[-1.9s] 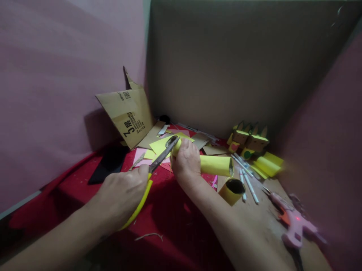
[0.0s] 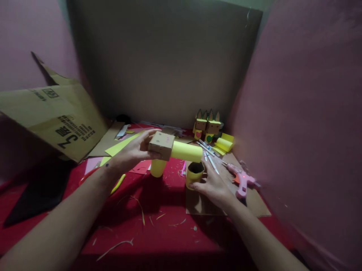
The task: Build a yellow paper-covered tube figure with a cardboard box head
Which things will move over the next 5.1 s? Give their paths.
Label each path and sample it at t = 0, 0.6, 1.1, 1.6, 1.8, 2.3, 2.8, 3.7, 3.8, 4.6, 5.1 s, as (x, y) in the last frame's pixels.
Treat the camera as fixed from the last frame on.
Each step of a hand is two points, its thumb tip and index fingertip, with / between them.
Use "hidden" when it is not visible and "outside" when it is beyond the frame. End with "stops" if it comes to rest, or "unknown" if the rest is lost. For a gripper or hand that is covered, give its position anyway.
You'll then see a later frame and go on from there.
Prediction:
yellow tube figure with cardboard box head: (171, 150) (180, 156) (181, 156) (182, 156) (182, 157) (181, 156) (186, 154) stops
left hand: (162, 155)/(161, 132) (170, 161)/(169, 141) (171, 167)/(169, 138) (176, 180)/(177, 168) (176, 181)/(177, 168) (175, 182)/(177, 168) (175, 183)/(177, 173) stops
right hand: (190, 185)/(191, 162) (192, 181)/(193, 169) (189, 176)/(194, 165) (191, 178)/(195, 170) (191, 179)/(195, 169) (191, 180)/(196, 172) (191, 182)/(197, 171) (192, 181)/(198, 173) (192, 181)/(198, 172) (192, 179)/(197, 171) (192, 180)/(197, 167)

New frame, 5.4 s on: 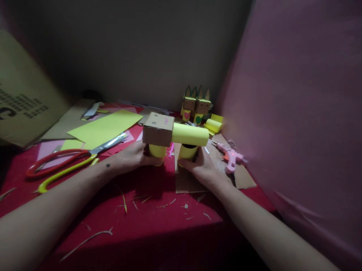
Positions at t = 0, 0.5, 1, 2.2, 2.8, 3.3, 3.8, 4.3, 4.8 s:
yellow tube figure with cardboard box head: (171, 134) (170, 134) (168, 134) (173, 134) (174, 134) (172, 133) (141, 137) (148, 137) (141, 134)
short yellow paper-covered tube: (187, 154) (188, 155) (186, 156) (186, 156) (186, 156) (183, 156) (166, 160) (165, 160) (178, 152)
left hand: (164, 162)/(163, 151) (165, 162)/(162, 150) (164, 162)/(162, 153) (161, 165)/(166, 149) (161, 163)/(165, 149) (159, 163)/(163, 147) (137, 170)/(136, 155) (140, 170)/(139, 158) (139, 167)/(138, 152)
right hand: (180, 160)/(187, 146) (180, 157)/(188, 142) (185, 151)/(209, 115) (188, 150)/(182, 125) (188, 154)/(196, 129) (178, 158)/(182, 149) (162, 167)/(162, 156) (162, 172)/(163, 146) (172, 156)/(175, 140)

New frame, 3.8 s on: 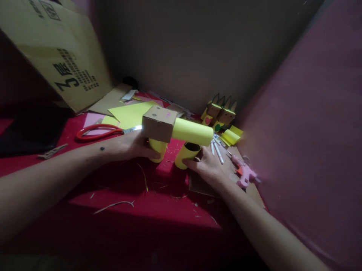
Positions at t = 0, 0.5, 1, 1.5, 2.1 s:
yellow tube figure with cardboard box head: (171, 129) (176, 131) (171, 127) (170, 124) (181, 124)
short yellow paper-covered tube: (187, 156) (187, 156) (199, 152) (211, 154) (209, 155)
left hand: (162, 158)/(162, 144) (164, 158)/(162, 148) (163, 155)/(162, 142) (165, 153)/(163, 139) (164, 146)/(167, 134)
right hand: (183, 162)/(185, 152) (185, 165)/(188, 143) (194, 154)/(199, 141) (207, 160)/(216, 138) (198, 134)/(211, 97)

